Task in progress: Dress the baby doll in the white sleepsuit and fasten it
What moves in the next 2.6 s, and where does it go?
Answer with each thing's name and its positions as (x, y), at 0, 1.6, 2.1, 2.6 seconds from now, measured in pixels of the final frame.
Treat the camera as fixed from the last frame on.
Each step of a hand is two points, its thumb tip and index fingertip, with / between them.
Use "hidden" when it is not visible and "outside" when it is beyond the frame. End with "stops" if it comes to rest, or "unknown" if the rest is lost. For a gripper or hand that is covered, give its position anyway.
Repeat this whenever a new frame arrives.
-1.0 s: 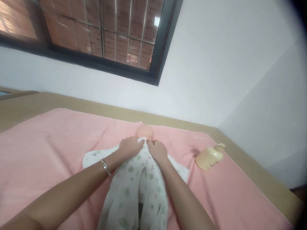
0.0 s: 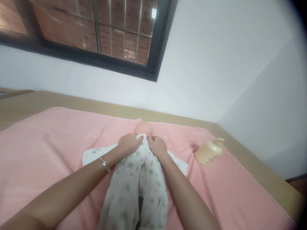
baby doll in white patterned sleepsuit: (140, 162) (139, 162) (145, 153) (153, 140)
right hand: (149, 136)/(150, 145) (149, 135)/(150, 145) (191, 118)/(185, 120) (227, 118)/(212, 121)

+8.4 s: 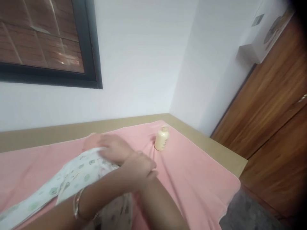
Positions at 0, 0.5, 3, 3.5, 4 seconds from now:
baby doll in white patterned sleepsuit: (94, 179) (86, 184) (86, 184) (86, 184) (81, 192)
right hand: (103, 151)/(100, 145) (164, 125)/(160, 122) (71, 159)/(73, 139) (112, 135)/(92, 130) (75, 179)/(81, 162)

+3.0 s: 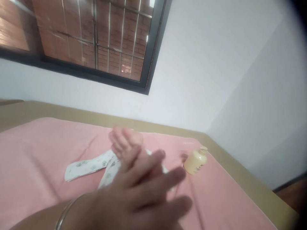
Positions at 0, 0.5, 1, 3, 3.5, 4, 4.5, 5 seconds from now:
baby doll in white patterned sleepsuit: (117, 171) (117, 171) (123, 171) (125, 172) (122, 174) (124, 174) (129, 171) (128, 174)
left hand: (157, 216)/(178, 200) (140, 176)/(146, 168) (136, 212)/(135, 211) unknown
right hand: (136, 144)/(134, 129) (170, 138)/(152, 127) (120, 158)/(124, 146) (125, 167)/(128, 151) (125, 168)/(130, 154) (134, 151)/(133, 157) (140, 145)/(142, 153) (135, 146)/(137, 156)

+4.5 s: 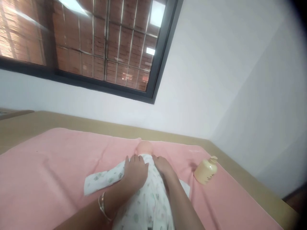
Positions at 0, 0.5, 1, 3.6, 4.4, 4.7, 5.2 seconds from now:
left hand: (147, 164)/(142, 161) (147, 160)/(140, 165) (146, 160)/(140, 164) (144, 164)/(142, 169) (143, 162)/(140, 168) (143, 163)/(141, 166) (144, 160)/(141, 165)
right hand: (153, 155)/(154, 163) (150, 157)/(151, 167) (150, 155)/(151, 166) (148, 162)/(147, 171) (148, 163)/(147, 169) (147, 163)/(148, 169) (150, 160)/(150, 169)

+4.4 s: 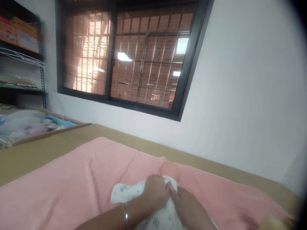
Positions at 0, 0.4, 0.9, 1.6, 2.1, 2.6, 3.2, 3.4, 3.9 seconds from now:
baby doll in white patterned sleepsuit: (162, 208) (164, 208) (168, 214) stops
left hand: (168, 183)/(164, 190) (168, 183)/(165, 187) (168, 180)/(165, 186) (168, 180)/(163, 188) (168, 179)/(164, 187) (169, 179)/(166, 185) (169, 179)/(165, 181) stops
right hand: (172, 184)/(172, 194) (172, 185)/(173, 193) (175, 181)/(176, 194) (174, 180)/(174, 193) (175, 180)/(176, 192) stops

